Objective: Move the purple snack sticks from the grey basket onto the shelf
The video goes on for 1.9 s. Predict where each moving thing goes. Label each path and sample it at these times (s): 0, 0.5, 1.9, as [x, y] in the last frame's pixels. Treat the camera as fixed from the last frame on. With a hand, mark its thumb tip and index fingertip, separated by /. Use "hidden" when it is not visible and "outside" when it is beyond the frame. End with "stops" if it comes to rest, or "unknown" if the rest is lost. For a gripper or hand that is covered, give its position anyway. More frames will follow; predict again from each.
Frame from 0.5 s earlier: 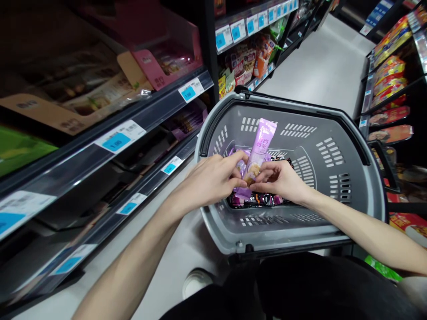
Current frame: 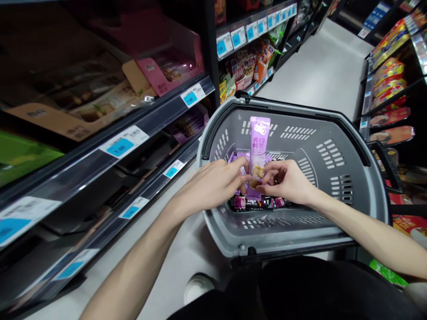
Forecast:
purple snack stick packet: [258, 151] [258, 151] [99, 109]
left hand: [248, 176]/[243, 178] [246, 174]/[242, 180] [112, 158]/[120, 150]
right hand: [257, 192]/[260, 183] [254, 180]/[254, 184] [270, 163]/[265, 165]

